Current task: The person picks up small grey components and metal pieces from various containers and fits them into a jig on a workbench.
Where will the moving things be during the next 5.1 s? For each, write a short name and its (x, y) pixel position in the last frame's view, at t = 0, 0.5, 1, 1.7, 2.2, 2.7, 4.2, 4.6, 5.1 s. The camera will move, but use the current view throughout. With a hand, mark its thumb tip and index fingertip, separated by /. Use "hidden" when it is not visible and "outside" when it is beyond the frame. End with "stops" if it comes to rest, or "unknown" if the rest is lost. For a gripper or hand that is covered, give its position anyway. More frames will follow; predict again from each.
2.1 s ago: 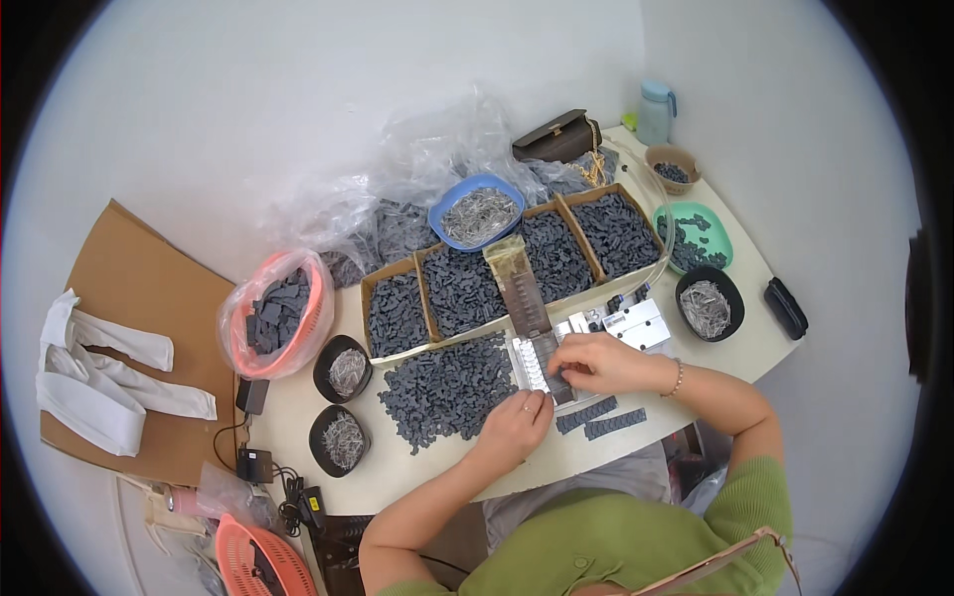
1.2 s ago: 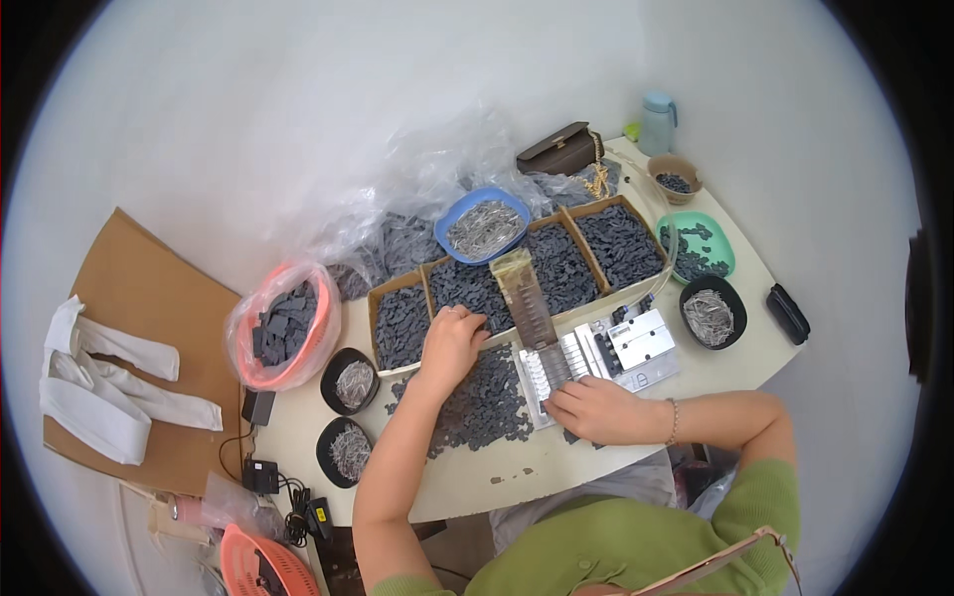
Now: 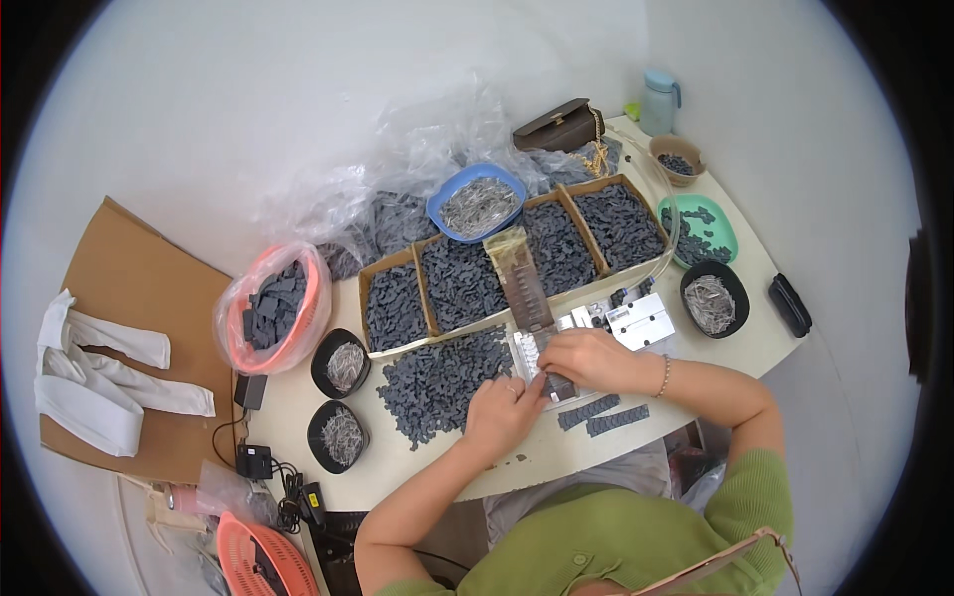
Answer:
left hand: (543, 400)/(540, 380) (492, 382)/(488, 373) (531, 379)/(536, 368) (541, 389)/(546, 367) (538, 407)/(544, 383) (463, 368)/(458, 360) (534, 392)/(524, 384) (474, 367)/(470, 362) (526, 381)/(537, 356)
right hand: (553, 373)/(546, 363) (557, 411)/(529, 393) (558, 342)/(545, 332) (499, 352)/(499, 350) (545, 367)/(544, 354) (514, 374)/(505, 367) (509, 354)/(506, 349) (520, 338)/(515, 334) (548, 343)/(544, 334)

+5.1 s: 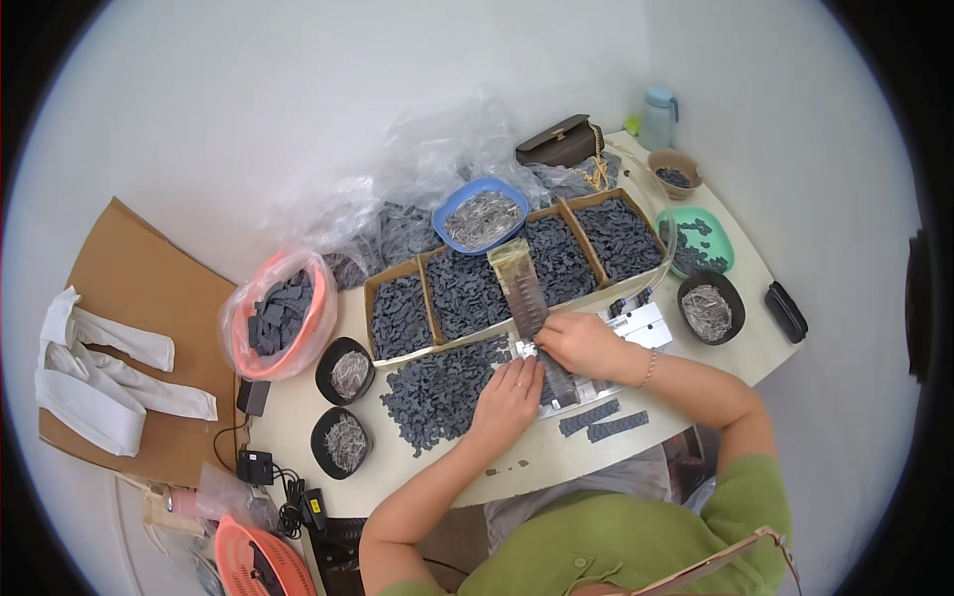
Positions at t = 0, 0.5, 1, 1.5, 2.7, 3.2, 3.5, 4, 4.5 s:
left hand: (528, 390)/(539, 366) (536, 383)/(532, 359) (501, 397)/(500, 373) (340, 438)/(334, 435) (550, 410)/(564, 390) (438, 384)/(443, 372) (357, 382)/(355, 375) (345, 385)/(341, 384) (455, 380)/(454, 375)
right hand: (549, 353)/(545, 345) (611, 295)/(604, 285) (691, 226)/(684, 214) (540, 350)/(542, 344) (714, 307)/(714, 301) (574, 396)/(572, 388) (577, 372)/(562, 360) (498, 226)/(491, 226) (494, 222)/(493, 222)

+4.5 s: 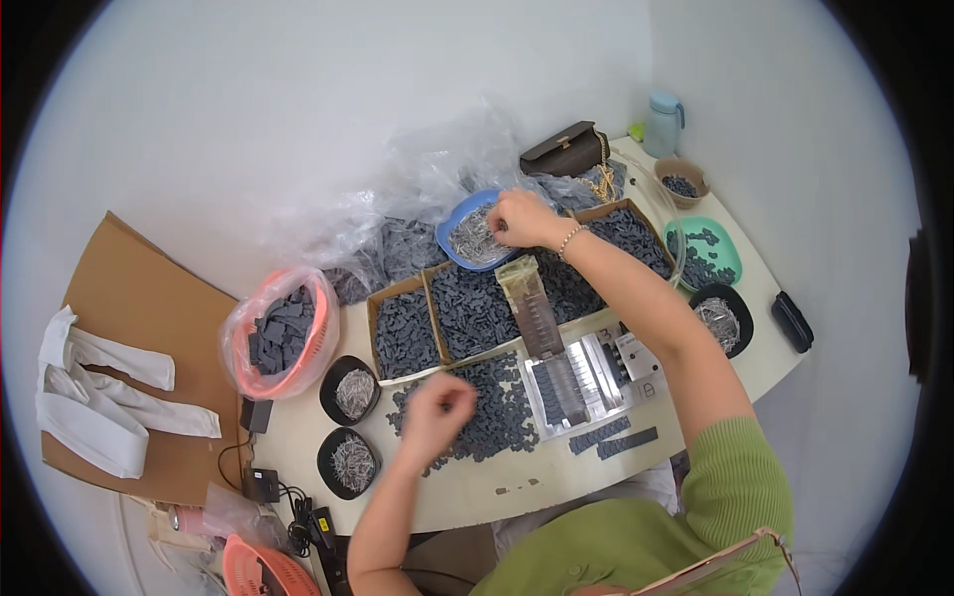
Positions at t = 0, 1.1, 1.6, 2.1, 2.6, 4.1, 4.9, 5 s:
brown hinged jig lid with taped end: (529, 307) (529, 307) (529, 307) (529, 307) (529, 307) (529, 307) (559, 386) (560, 386)
left hand: (465, 396)/(464, 391) (551, 409)/(537, 370) (557, 400)/(552, 361) (554, 409)/(554, 376) (547, 419)/(560, 388) (556, 421)/(561, 393) (516, 401)/(512, 376) (510, 401)/(506, 377)
right hand: (503, 233)/(501, 233) (576, 382)/(567, 365) (582, 384)/(568, 360) (574, 385)/(567, 359) (581, 396)/(571, 375) (571, 377)/(571, 371) (578, 423)/(569, 414) (583, 438)/(573, 432)

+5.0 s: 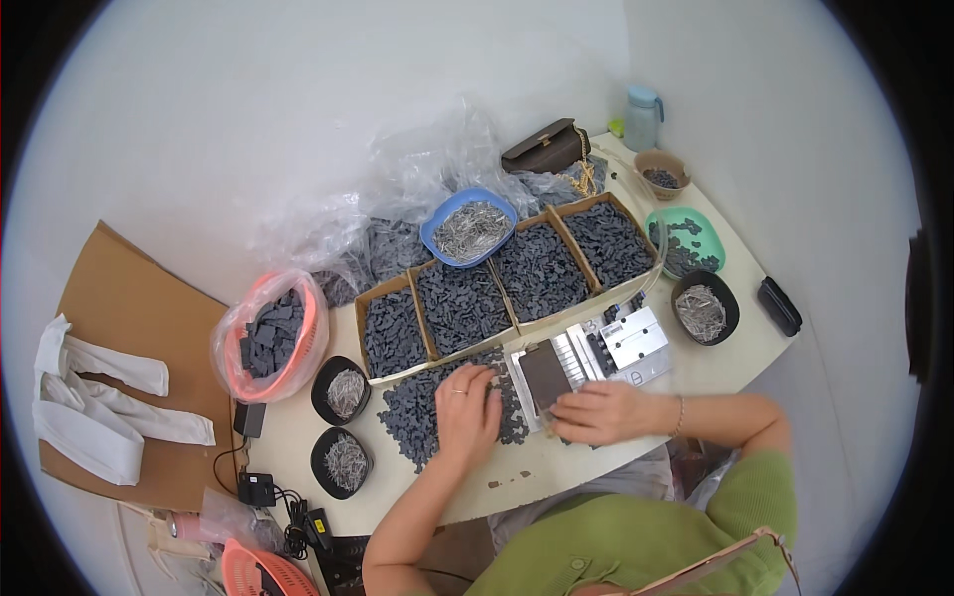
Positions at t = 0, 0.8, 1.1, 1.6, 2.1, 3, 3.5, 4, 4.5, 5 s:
brown hinged jig lid with taped end: (546, 378) (527, 322) (541, 376) (547, 379) (517, 303) stops
left hand: (497, 396)/(492, 372) (541, 422)/(542, 401) (520, 420)/(524, 405) (491, 401)/(498, 391) (543, 417)/(540, 395) (264, 317)/(265, 317) (407, 327)/(405, 320) (541, 413)/(539, 403) (532, 425)/(530, 418) (456, 332)/(456, 325)
right hand: (572, 429)/(561, 423) (534, 316)/(530, 302) (554, 384)/(558, 374) (572, 441)/(562, 434) (522, 294)/(510, 250) (606, 261)/(595, 255) (580, 337)/(566, 332) (570, 373)/(550, 368) (563, 420)/(545, 409) (565, 358)/(556, 352)

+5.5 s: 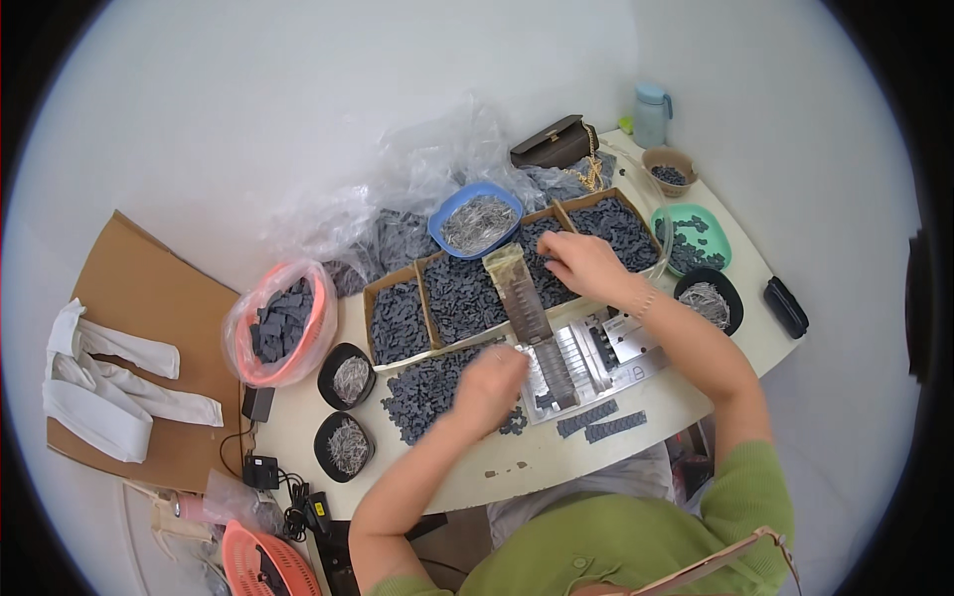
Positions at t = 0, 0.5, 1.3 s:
left hand: (516, 375)/(522, 363) (538, 426)/(547, 405) (486, 387)/(486, 378)
right hand: (551, 270)/(549, 262) (557, 387)/(548, 378) (503, 368)/(502, 367)

